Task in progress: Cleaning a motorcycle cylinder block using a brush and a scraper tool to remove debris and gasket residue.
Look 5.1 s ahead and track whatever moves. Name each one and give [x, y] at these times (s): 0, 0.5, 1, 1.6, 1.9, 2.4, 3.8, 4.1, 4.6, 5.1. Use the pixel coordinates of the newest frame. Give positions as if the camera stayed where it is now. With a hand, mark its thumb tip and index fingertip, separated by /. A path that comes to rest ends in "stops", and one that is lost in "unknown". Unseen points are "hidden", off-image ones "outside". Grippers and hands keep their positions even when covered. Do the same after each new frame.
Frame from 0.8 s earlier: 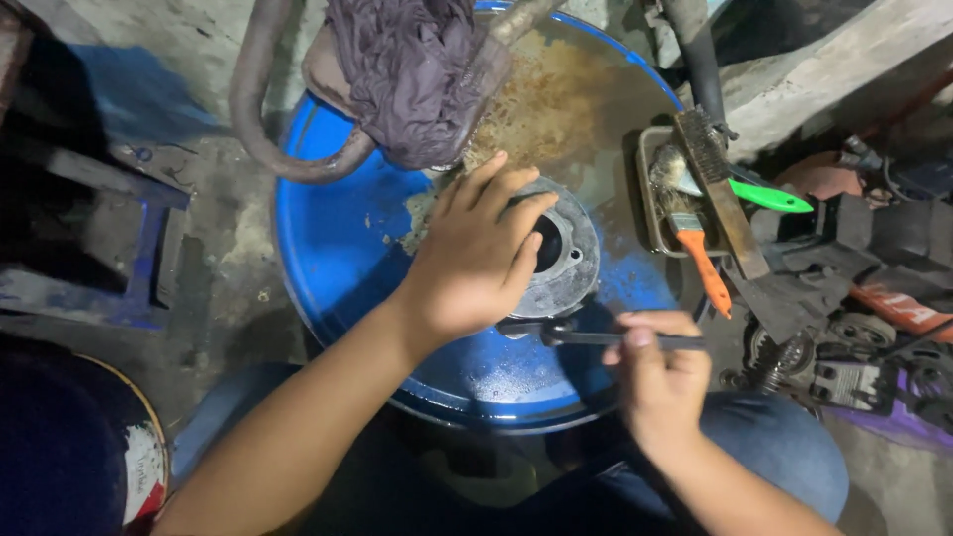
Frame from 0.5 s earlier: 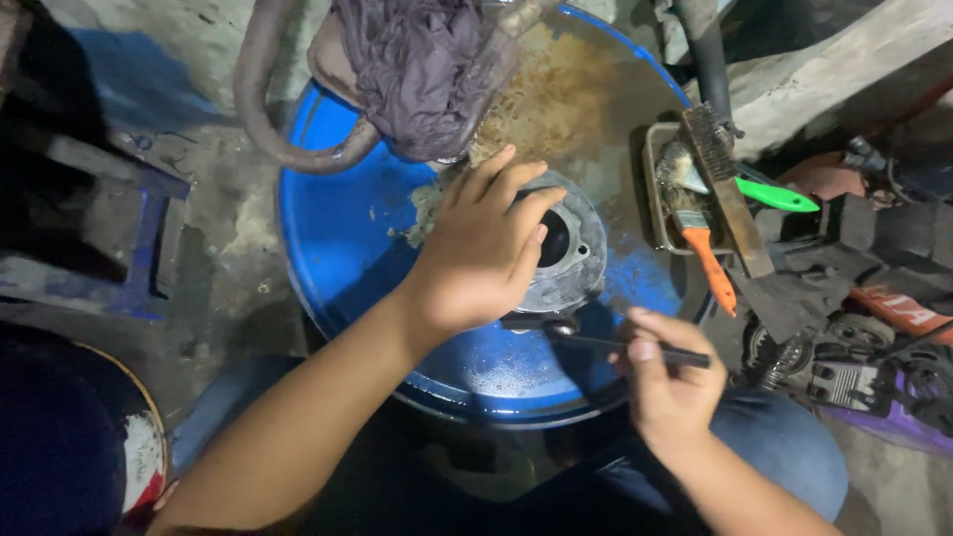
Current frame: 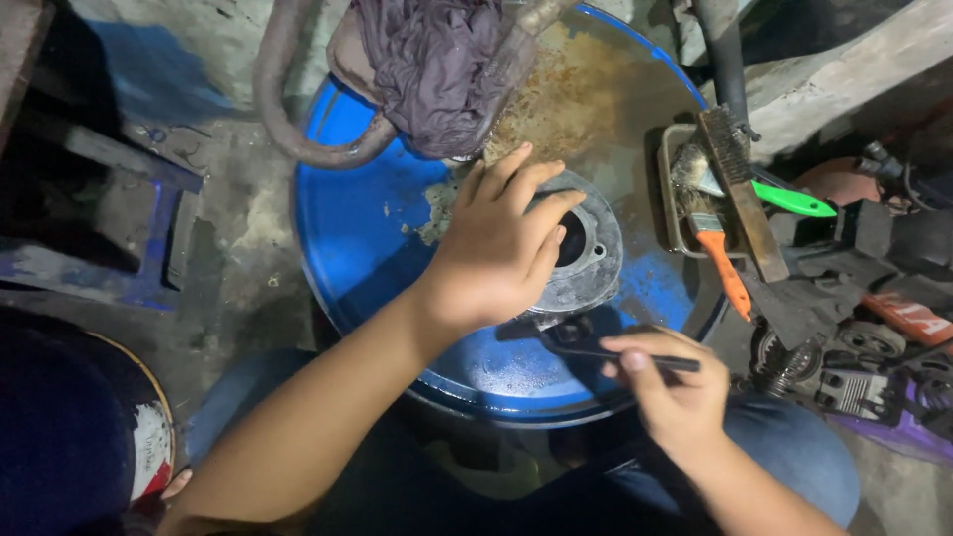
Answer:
thin dark metal scraper blade: [622, 356] [636, 335] [640, 352] [648, 344] [649, 339] [637, 361] hidden hidden hidden [647, 352]
right hand: [628, 348]/[609, 346] [677, 327]/[661, 306] [652, 342]/[642, 327] [688, 334]/[686, 309] [685, 328]/[686, 303] [659, 362]/[656, 330] [620, 429]/[604, 403] [619, 428]/[597, 402] [645, 406]/[613, 375] [646, 363]/[629, 340]

